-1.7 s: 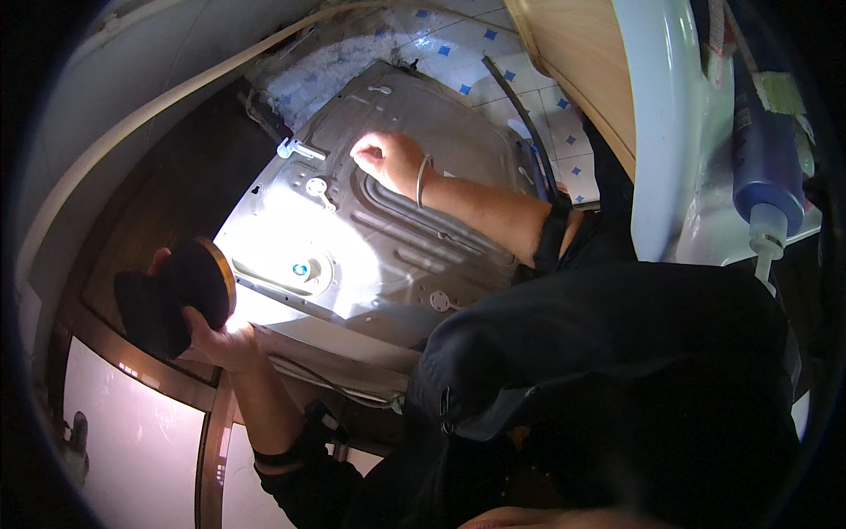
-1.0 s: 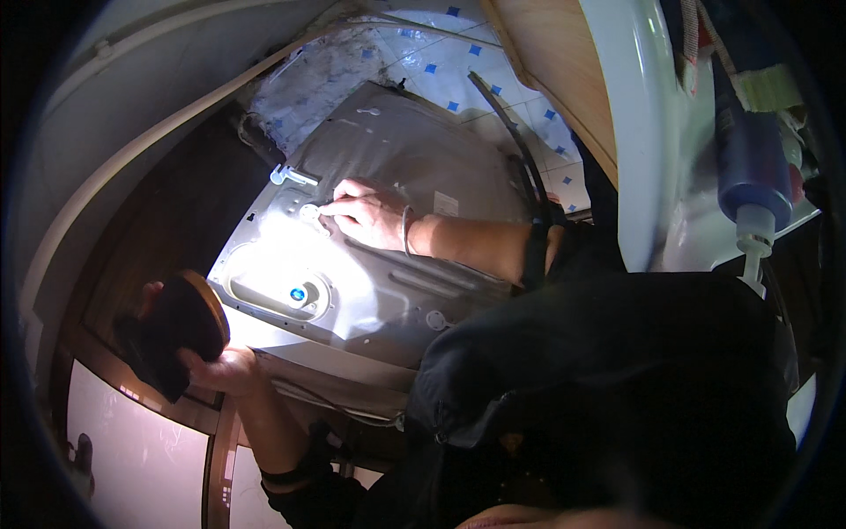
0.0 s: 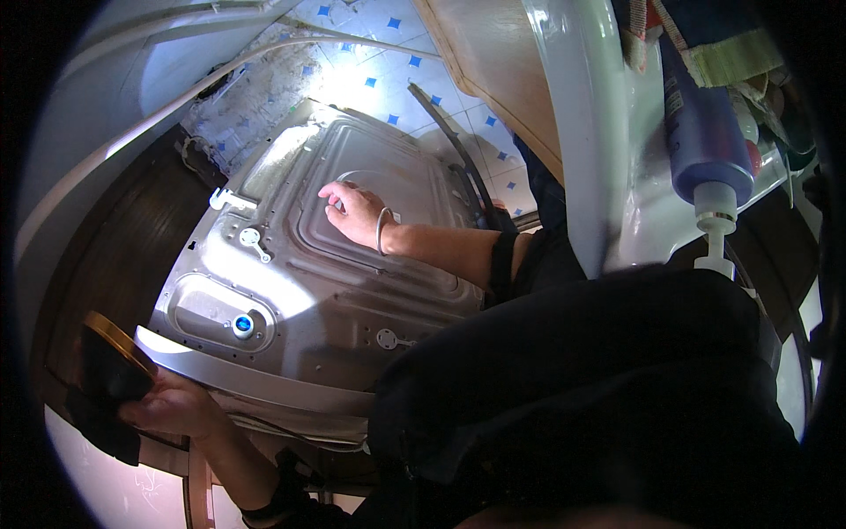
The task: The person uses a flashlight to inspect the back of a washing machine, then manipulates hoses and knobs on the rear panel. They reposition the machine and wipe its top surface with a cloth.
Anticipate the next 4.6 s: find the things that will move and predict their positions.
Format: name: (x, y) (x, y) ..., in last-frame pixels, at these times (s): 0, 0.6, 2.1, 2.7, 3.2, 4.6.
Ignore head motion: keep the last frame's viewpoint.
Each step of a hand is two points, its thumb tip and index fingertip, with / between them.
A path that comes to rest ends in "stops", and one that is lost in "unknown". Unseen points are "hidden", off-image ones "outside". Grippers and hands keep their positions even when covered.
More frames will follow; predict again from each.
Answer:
black flashlight with gold rim: (108, 381) (107, 398) (102, 325) (82, 383) (153, 438) (351, 440)
left hand: (117, 391)/(104, 373) (119, 430)/(102, 371) (110, 342)/(100, 332) (90, 409)/(78, 379) (172, 463)/(157, 435) (380, 441)/(345, 435)
right hand: (330, 207)/(325, 194) (332, 207)/(327, 195) (377, 213)/(376, 200) (432, 220)/(428, 206) (467, 222)/(465, 206) (578, 211)/(575, 203)

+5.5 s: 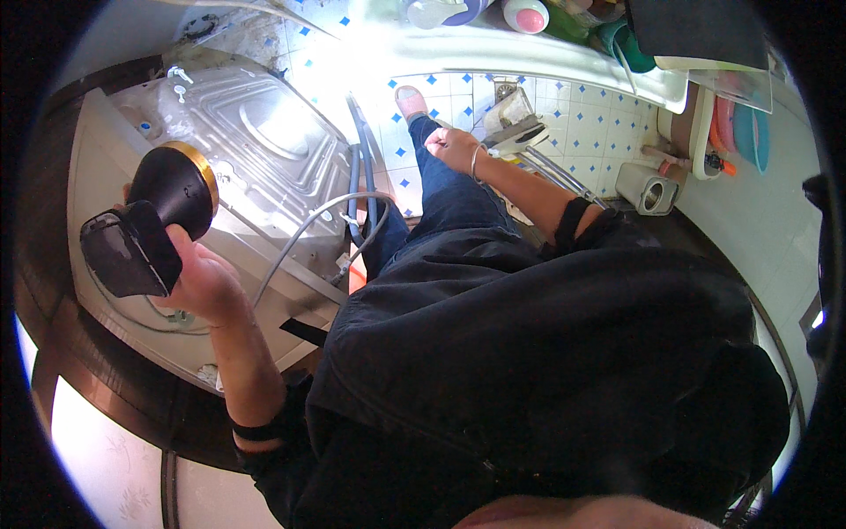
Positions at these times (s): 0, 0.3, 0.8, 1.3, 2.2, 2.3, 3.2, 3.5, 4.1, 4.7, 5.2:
black flashlight with gold rim: (152, 218) (154, 214) (217, 182) (236, 197) (192, 229) (193, 246) (151, 274) (165, 262) (191, 238) (163, 216) (163, 213)
gray corrugated drain hose: (366, 153) (366, 153) (366, 153) (366, 153) (366, 153) (366, 153) (363, 128) (382, 129) (408, 127) (395, 125) (382, 129)
left hand: (164, 222)/(139, 216) (180, 210)/(140, 209) (245, 185)/(203, 160) (263, 196)/(215, 182) (211, 211)/(183, 210) (208, 237)/(181, 227) (156, 294)/(125, 277) (170, 283)/(155, 253) (203, 246)/(161, 230) (164, 230)/(142, 209) (158, 235)/(144, 206)
right hand: (427, 148)/(428, 145) (425, 143)/(424, 140) (428, 137)/(429, 136) (432, 130)/(432, 130) (407, 179)/(409, 176) (389, 174)/(391, 169) (366, 151)/(366, 141) (372, 141)/(370, 129) (402, 133)/(394, 115) (398, 132)/(392, 119) (391, 135)/(381, 125)

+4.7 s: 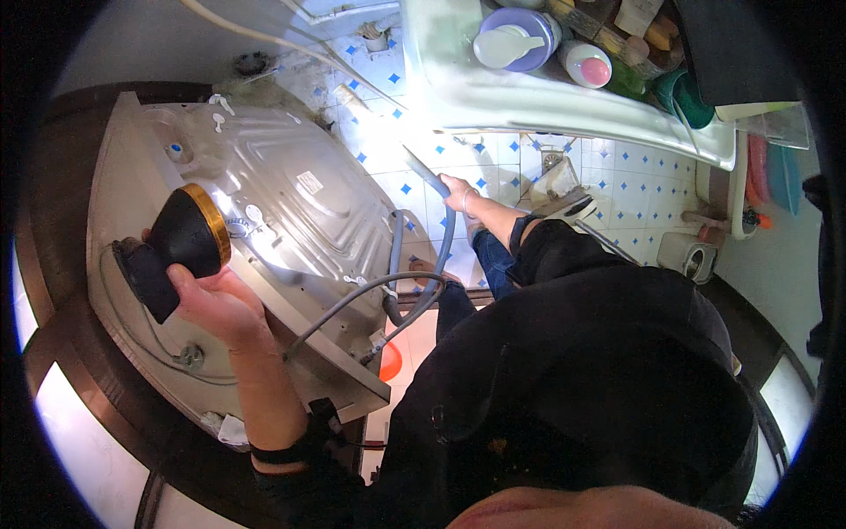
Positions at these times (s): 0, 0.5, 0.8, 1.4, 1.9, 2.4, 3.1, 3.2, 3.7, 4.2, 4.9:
black flashlight with gold rim: (176, 247) (177, 245) (179, 250) (194, 252) (201, 261) (211, 265) (223, 276) (224, 277) (229, 269) (231, 260) (221, 278)
gray corrugated drain hose: (444, 190) (433, 193) (426, 193) (423, 197) (417, 206) (418, 210) (427, 218) (429, 218) (434, 215) (429, 211) (426, 194)
left hand: (173, 264)/(156, 234) (167, 267)/(158, 231) (168, 272)/(155, 235) (187, 266)/(162, 223) (188, 292)/(168, 223) (195, 313)/(182, 219) (171, 245)/(226, 209) (177, 246)/(224, 203) (194, 265)/(224, 206) (239, 315)/(210, 208) (250, 258)/(220, 218)
right hand: (445, 199)/(439, 185) (438, 202)/(429, 190) (431, 201)/(421, 187) (428, 204)/(426, 194) (428, 199)/(421, 199) (425, 196)/(426, 196) (430, 206)/(429, 202) (432, 207)/(430, 202) (435, 206)/(432, 196) (433, 206)/(430, 198) (407, 193)/(403, 191)

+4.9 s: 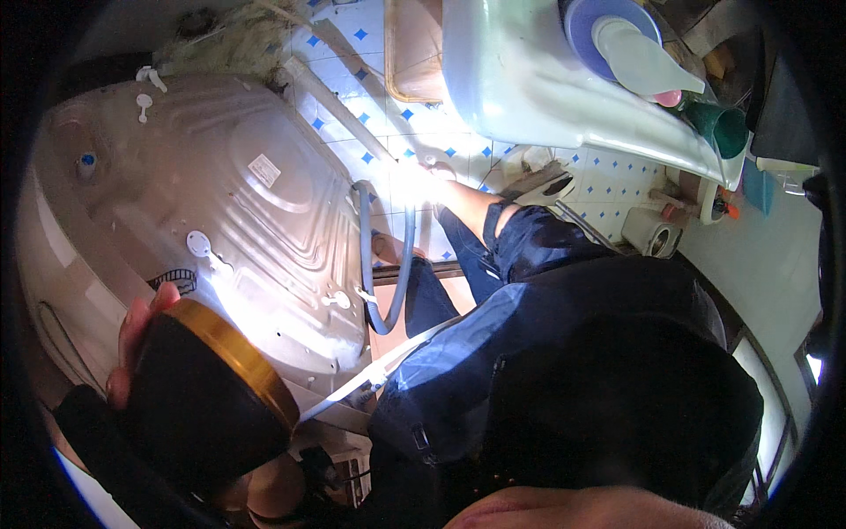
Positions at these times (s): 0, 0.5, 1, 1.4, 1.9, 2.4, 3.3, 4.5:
black flashlight with gold rim: (189, 413) (175, 419) (143, 440) (109, 426) (94, 319) outside (491, 452) (475, 358)
gray corrugated drain hose: (406, 179) (385, 155) (366, 164) (383, 190) stops
left hand: (214, 356)/(152, 317) (176, 343)/(147, 305) (154, 472)/(86, 394) (143, 446)/(83, 402) (126, 322)/(100, 295) outside (478, 484)/(468, 438) (444, 363)/(425, 333)
right hand: (381, 175)/(375, 171) (370, 151)/(372, 144) (353, 169)/(358, 161) (386, 201)/(388, 191) (467, 231)/(462, 218) outside (548, 454)/(519, 402) (518, 368)/(473, 348)

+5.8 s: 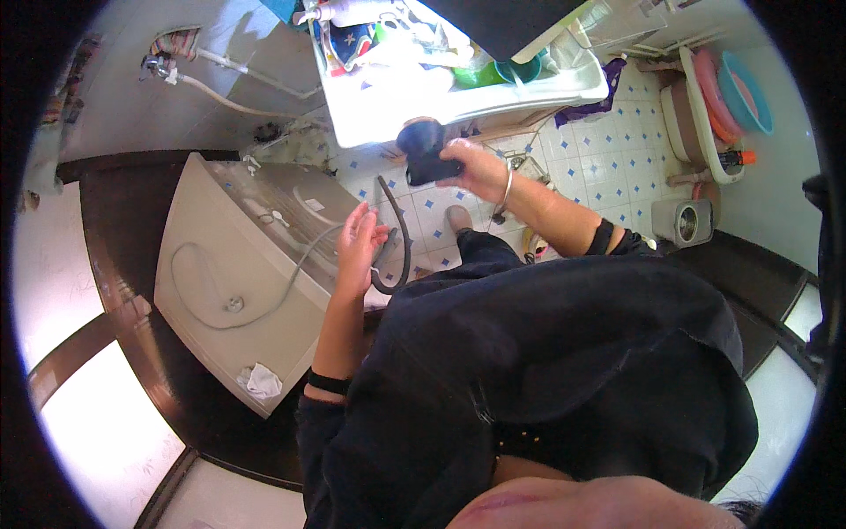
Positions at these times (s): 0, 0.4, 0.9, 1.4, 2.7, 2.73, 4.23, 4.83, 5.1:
black flashlight with gold rim: (427, 151) (430, 120) (421, 87) (380, 51) (340, 46) (339, 45) hidden hidden hidden
left hand: (370, 215)/(366, 204) (349, 245)/(349, 234) (346, 251)/(346, 240) (340, 265)/(340, 254) (338, 298)/(338, 288) (338, 299)/(338, 290) (284, 352)/(264, 349) (284, 347)/(268, 341) (282, 348)/(267, 341)
right hand: (442, 153)/(437, 150) (449, 118)/(434, 121) (435, 86)/(434, 86) (398, 62)/(396, 41) (362, 51)/(348, 39) (363, 55)/(350, 41) (424, 248)/(420, 238) (499, 295)/(501, 288) (517, 289)/(520, 285)

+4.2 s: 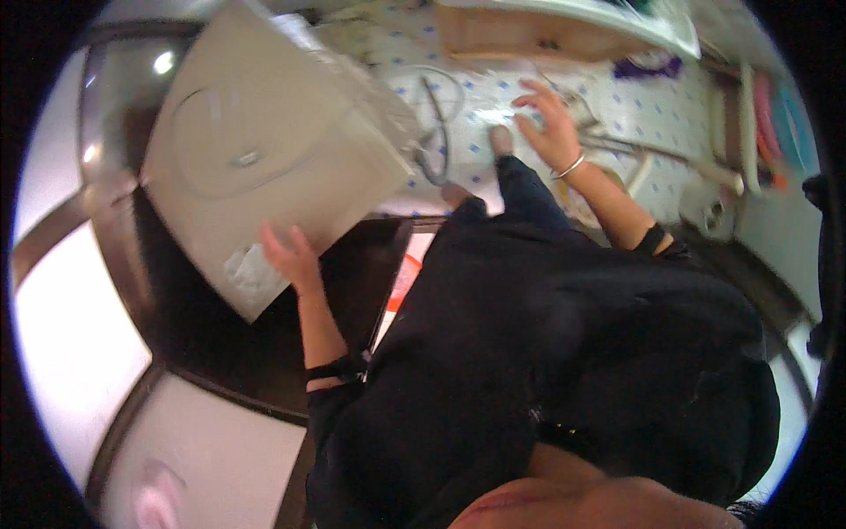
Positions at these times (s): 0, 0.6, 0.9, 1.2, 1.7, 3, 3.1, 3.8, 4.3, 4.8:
right hand: (521, 116)/(520, 102) (560, 210)/(562, 203) (575, 210)/(576, 208) (574, 215)/(576, 212) (567, 195)/(566, 189) (560, 198)/(561, 196) (561, 196)/(561, 191) (559, 203)/(564, 200) (547, 204)/(549, 205) (493, 172)/(490, 164)

